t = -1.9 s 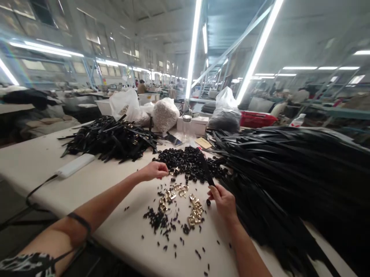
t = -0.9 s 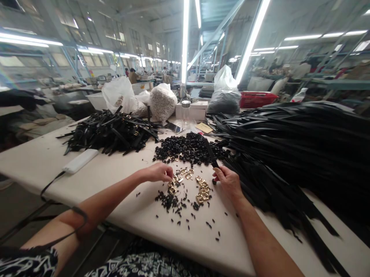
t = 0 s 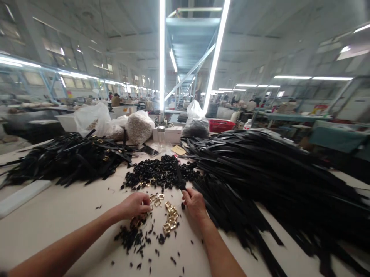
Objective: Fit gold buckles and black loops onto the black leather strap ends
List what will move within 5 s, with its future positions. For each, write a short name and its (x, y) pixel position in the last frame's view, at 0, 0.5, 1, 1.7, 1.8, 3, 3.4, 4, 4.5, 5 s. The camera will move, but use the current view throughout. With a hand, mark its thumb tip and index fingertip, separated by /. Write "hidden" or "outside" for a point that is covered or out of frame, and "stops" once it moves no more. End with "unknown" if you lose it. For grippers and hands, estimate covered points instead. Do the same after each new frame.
left hand: (148, 205)/(145, 206) (148, 182)/(147, 182) (150, 198)/(149, 196) (149, 171)/(151, 161) (151, 150)/(148, 135) (156, 200)/(160, 196) unknown

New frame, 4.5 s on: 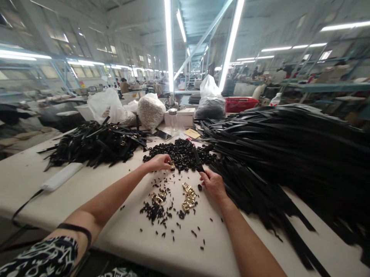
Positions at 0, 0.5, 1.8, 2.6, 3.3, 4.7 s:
left hand: (170, 167)/(170, 165) (174, 183)/(178, 184) (154, 188)/(154, 185) (151, 205)/(151, 198) (157, 187)/(157, 182) (170, 178)/(172, 180)

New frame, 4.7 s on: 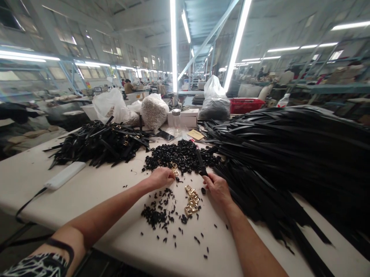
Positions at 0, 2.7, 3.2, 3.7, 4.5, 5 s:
bunch of gold buckles: (193, 201) (193, 201) (192, 209) (196, 202) (197, 193) (201, 198)
left hand: (173, 179)/(175, 181) (192, 178)/(191, 181) (192, 224)/(201, 209) (198, 210)/(196, 207) (199, 202)/(198, 196) (199, 203)/(199, 200)

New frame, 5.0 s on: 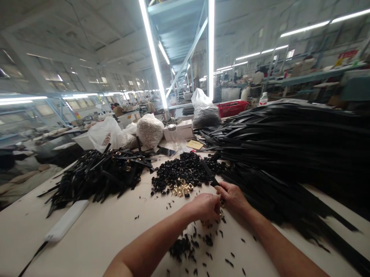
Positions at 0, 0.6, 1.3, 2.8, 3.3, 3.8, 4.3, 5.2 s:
bunch of gold buckles: (220, 212) (215, 216) (204, 221) (209, 193) (184, 187) stops
heap of small black bits: (184, 248) (184, 248) (184, 248) (184, 248) (184, 248) (184, 248) (183, 237) (190, 245)
left hand: (218, 217)/(217, 213) (219, 218)/(217, 213) (209, 232)/(212, 226) (222, 204)/(219, 197) (209, 189)/(207, 188) (167, 200)/(173, 202) (198, 207)/(205, 207) (217, 214)/(229, 214)

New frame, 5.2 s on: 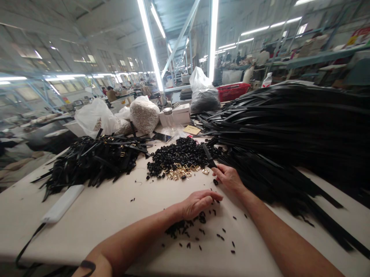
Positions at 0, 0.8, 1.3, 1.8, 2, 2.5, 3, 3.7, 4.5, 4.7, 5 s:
black leather strap: (209, 158) (209, 157) (209, 160) (210, 157) (210, 157) (210, 158) (211, 156) (211, 156) (193, 172) (189, 173) (189, 174)
small black loop: (216, 182) (216, 182) (216, 182) (216, 182) (216, 182) (216, 182) (216, 182) (200, 177) (191, 184) stops
heap of small black bits: (184, 226) (192, 218) hidden hidden hidden (218, 223) stops
left hand: (212, 197)/(223, 197) (185, 262)/(187, 204) unknown
right hand: (212, 168)/(214, 174) (211, 168)/(213, 174) (213, 171)/(213, 170) (213, 169)/(214, 171) (212, 169)/(214, 173) (211, 169)/(213, 173) (213, 166)/(215, 171) (211, 168)/(212, 173) (198, 183)/(197, 188) (197, 184)/(197, 191) (197, 185)/(197, 192)

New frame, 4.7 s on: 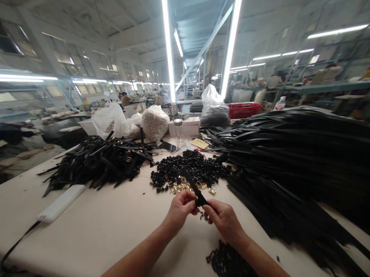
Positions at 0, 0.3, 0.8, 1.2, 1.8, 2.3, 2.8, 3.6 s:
black leather strap: (196, 192) (196, 192) (196, 193) (196, 192) (198, 192) (195, 192) (196, 194) (190, 200)
left hand: (200, 201)/(195, 200) (199, 200)/(197, 200) (202, 207)/(201, 203) (202, 207)/(200, 203) (201, 206)/(202, 206) (202, 208)/(202, 211) (203, 205)/(198, 209) (200, 203)/(200, 200)

